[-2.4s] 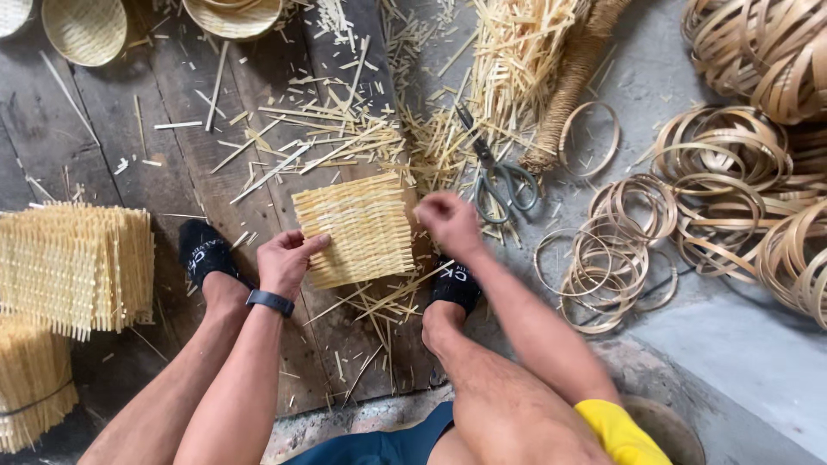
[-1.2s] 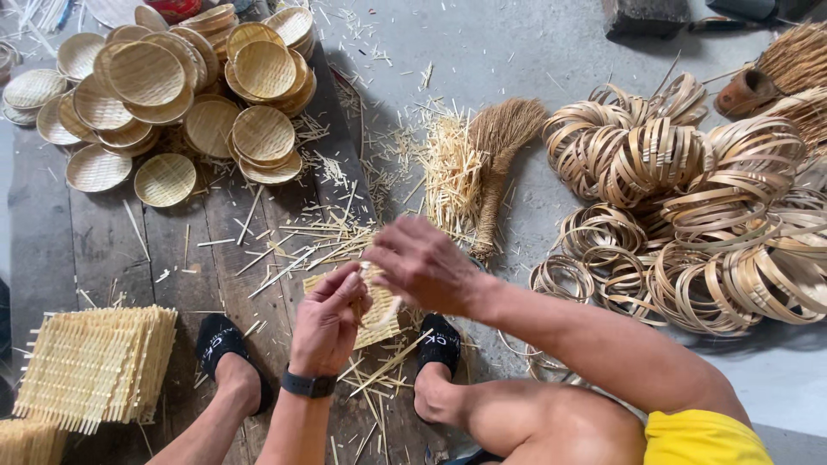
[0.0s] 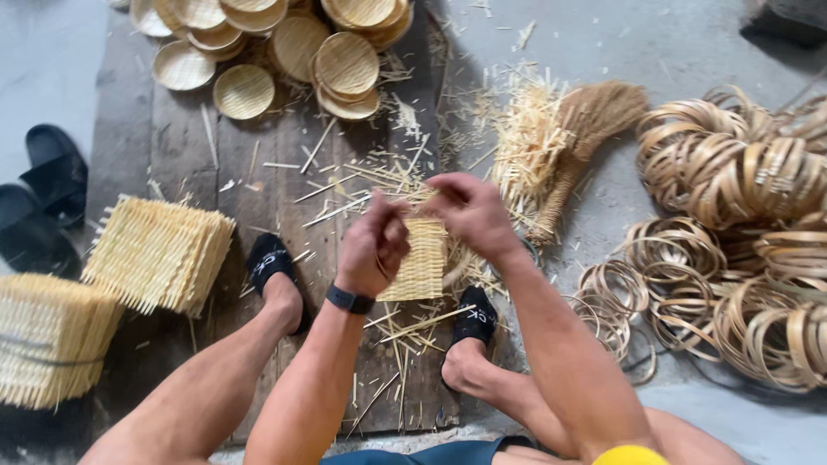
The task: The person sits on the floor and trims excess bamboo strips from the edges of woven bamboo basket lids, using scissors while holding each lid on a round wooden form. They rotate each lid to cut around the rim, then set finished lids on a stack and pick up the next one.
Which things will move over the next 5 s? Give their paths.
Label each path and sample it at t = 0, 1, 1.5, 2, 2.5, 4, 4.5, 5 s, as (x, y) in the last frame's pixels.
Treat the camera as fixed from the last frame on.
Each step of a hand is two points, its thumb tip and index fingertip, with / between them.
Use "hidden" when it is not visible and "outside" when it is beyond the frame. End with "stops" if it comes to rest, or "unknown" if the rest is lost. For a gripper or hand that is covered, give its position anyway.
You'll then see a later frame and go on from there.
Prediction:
thin bamboo ring: (420, 232) (408, 251) (403, 272) (397, 267) (403, 268) (407, 272) stops
left hand: (371, 194)/(404, 213) (363, 225)/(364, 222) (369, 266)/(365, 261) (366, 260)/(362, 251) (373, 258)/(368, 257) (406, 235)/(405, 237) (401, 231)/(404, 238) (403, 271)/(405, 270)
right hand: (438, 195)/(428, 192) (444, 241)/(443, 239) (433, 265)/(437, 258) (426, 258)/(430, 253) (429, 259)/(433, 254) (432, 273)/(434, 282) (422, 256)/(427, 263) (525, 256)/(534, 252)

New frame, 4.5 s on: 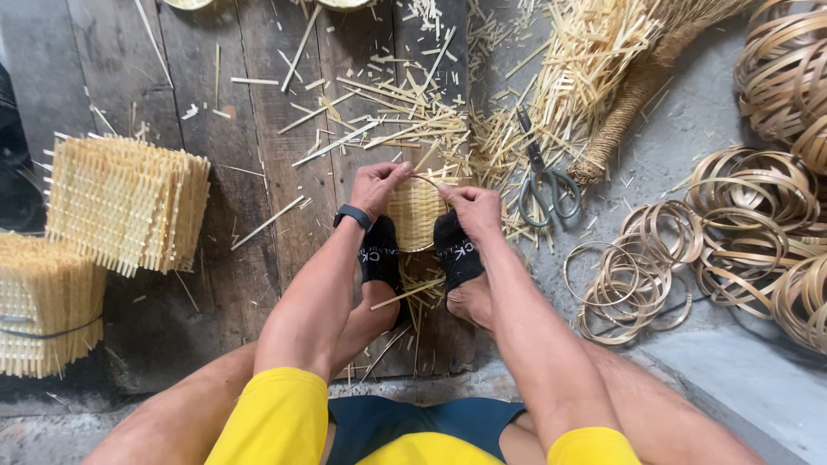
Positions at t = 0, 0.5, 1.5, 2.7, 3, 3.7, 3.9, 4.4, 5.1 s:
woven bamboo mat (lid): (416, 211) (426, 191) (424, 203) (417, 209) (419, 209) (419, 204) (414, 202) (419, 200) (426, 206)
large metal scissors: (540, 176) (540, 176) (494, 206) (489, 203) (481, 202) stops
round wooden form: hidden (426, 184) (425, 206) stops
left hand: (414, 158)/(417, 163) (416, 204)/(418, 205) (441, 233)/(423, 181) (428, 222)/(407, 181) (424, 227)/(420, 181) (439, 229)/(441, 193) (430, 232)/(445, 201) (431, 232)/(424, 186) (416, 234)/(434, 192)
right hand: (439, 185)/(444, 191) (562, 186)/(573, 180) (490, 228)/(519, 209) (508, 204)/(518, 208) (498, 210)/(513, 208) (500, 215)/(520, 202) (501, 210)/(507, 201) (505, 208)/(512, 206) (489, 212)/(512, 197)

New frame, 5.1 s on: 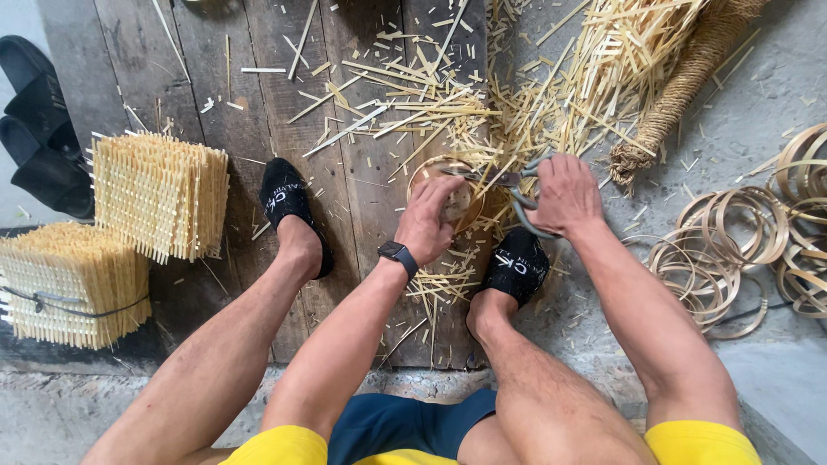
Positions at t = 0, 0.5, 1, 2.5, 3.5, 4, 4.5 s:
woven bamboo mat (lid): (445, 194) (444, 195) (446, 198) (440, 185) outside stops
thin bamboo ring: (445, 194) (444, 195) (446, 198) (440, 185) outside stops
large metal scissors: (512, 181) (508, 181) (575, 140) (581, 147) stops
round wooden form: (450, 198) (449, 198) (445, 203) (475, 196) (500, 200) (452, 181) (456, 177)
left hand: (440, 222)/(458, 177) (439, 224)/(469, 193) (442, 185)/(426, 151) (443, 190)/(442, 173) (250, 49)/(286, 48) (420, 166)/(410, 147) (208, 211)/(179, 199)
right hand: (523, 196)/(550, 180) (528, 199)/(549, 179) (555, 187)/(600, 160) (483, 204)/(486, 206) (516, 205)/(499, 203) (479, 189)/(481, 195) (488, 192)/(484, 205)

